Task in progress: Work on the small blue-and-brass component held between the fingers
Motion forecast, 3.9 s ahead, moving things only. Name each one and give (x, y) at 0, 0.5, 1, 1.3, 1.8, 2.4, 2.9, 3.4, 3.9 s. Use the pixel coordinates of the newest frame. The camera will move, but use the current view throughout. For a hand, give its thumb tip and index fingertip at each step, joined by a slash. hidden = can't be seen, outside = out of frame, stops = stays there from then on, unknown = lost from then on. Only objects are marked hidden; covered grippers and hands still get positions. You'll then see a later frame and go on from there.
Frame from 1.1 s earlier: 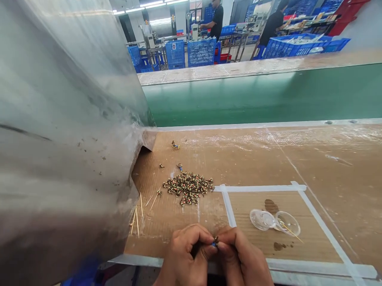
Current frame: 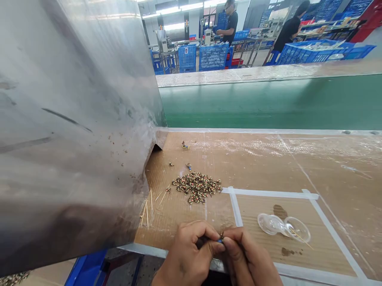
left hand: (220, 240)/(219, 248) (219, 242)/(215, 243) (214, 238)/(214, 232) (214, 234)/(218, 241) (210, 230)/(214, 235) (213, 231)/(214, 239) (211, 233)/(213, 242) (210, 233)/(213, 240) (214, 236)/(216, 238)
right hand: (226, 236)/(221, 247) (234, 241)/(223, 236) (229, 235)/(221, 243) (226, 235)/(217, 238) (226, 234)/(220, 245) stops

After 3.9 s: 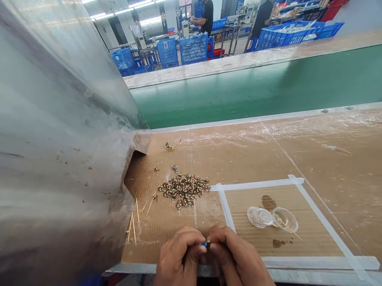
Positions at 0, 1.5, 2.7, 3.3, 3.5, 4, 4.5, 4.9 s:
left hand: (202, 248)/(204, 249) (201, 246)/(209, 253) (203, 249)/(210, 241) (196, 241)/(204, 242) (199, 241)/(206, 240) (198, 245)/(204, 255) (198, 244)/(207, 255) (201, 246)/(206, 256)
right hand: (213, 245)/(210, 258) (215, 248)/(209, 257) (214, 252)/(210, 254) (211, 249)/(204, 247) (212, 245)/(206, 253) (211, 245)/(208, 258) (213, 243)/(209, 256) (212, 245)/(210, 260)

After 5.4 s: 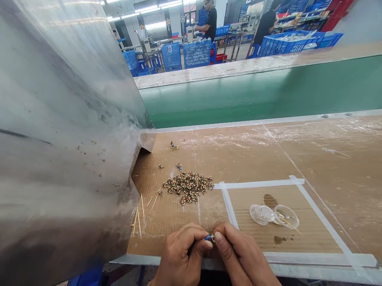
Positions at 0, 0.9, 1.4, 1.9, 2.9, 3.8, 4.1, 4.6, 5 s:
left hand: (210, 241)/(211, 246) (206, 244)/(210, 250) (204, 248)/(209, 252) (201, 243)/(208, 256) (201, 238)/(208, 259) (200, 236)/(206, 255) (201, 236)/(206, 254) stops
right hand: (216, 234)/(217, 253) (213, 234)/(218, 253) (218, 241)/(215, 254) (214, 247)/(212, 258) (229, 250)/(218, 263) (224, 258)/(214, 256) (222, 260)/(212, 256) (220, 259)/(212, 256) (219, 258)/(212, 257)

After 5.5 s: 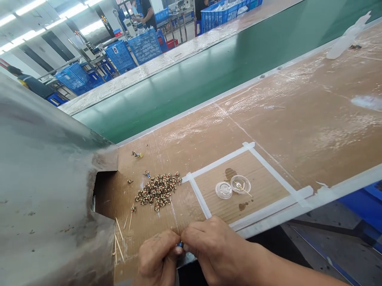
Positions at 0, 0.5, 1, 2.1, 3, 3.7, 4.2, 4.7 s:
left hand: (174, 244)/(182, 257) (176, 244)/(182, 256) (177, 246)/(181, 258) (174, 250)/(180, 251) (176, 248)/(177, 267) (175, 247)/(178, 265) (174, 244)/(176, 262) (175, 245)/(179, 264)
right hand: (196, 255)/(188, 255) (196, 256)/(190, 256) (195, 257)/(191, 259) (182, 245)/(183, 258) (195, 244)/(188, 261) (197, 247)/(190, 260) stops

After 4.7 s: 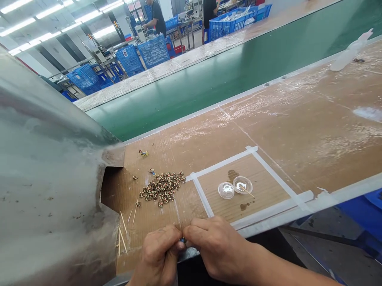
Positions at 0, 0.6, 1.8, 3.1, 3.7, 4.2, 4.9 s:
left hand: (178, 238)/(181, 255) (177, 239)/(181, 255) (180, 240)/(180, 256) (176, 239)/(181, 236) (178, 240)/(182, 242) (179, 239)/(181, 248) (181, 239)/(184, 251)
right hand: (199, 243)/(192, 251) (200, 245)/(192, 252) (199, 243)/(191, 250) (187, 233)/(185, 244) (187, 232)/(183, 242) (188, 234)/(180, 245) (196, 236)/(188, 253)

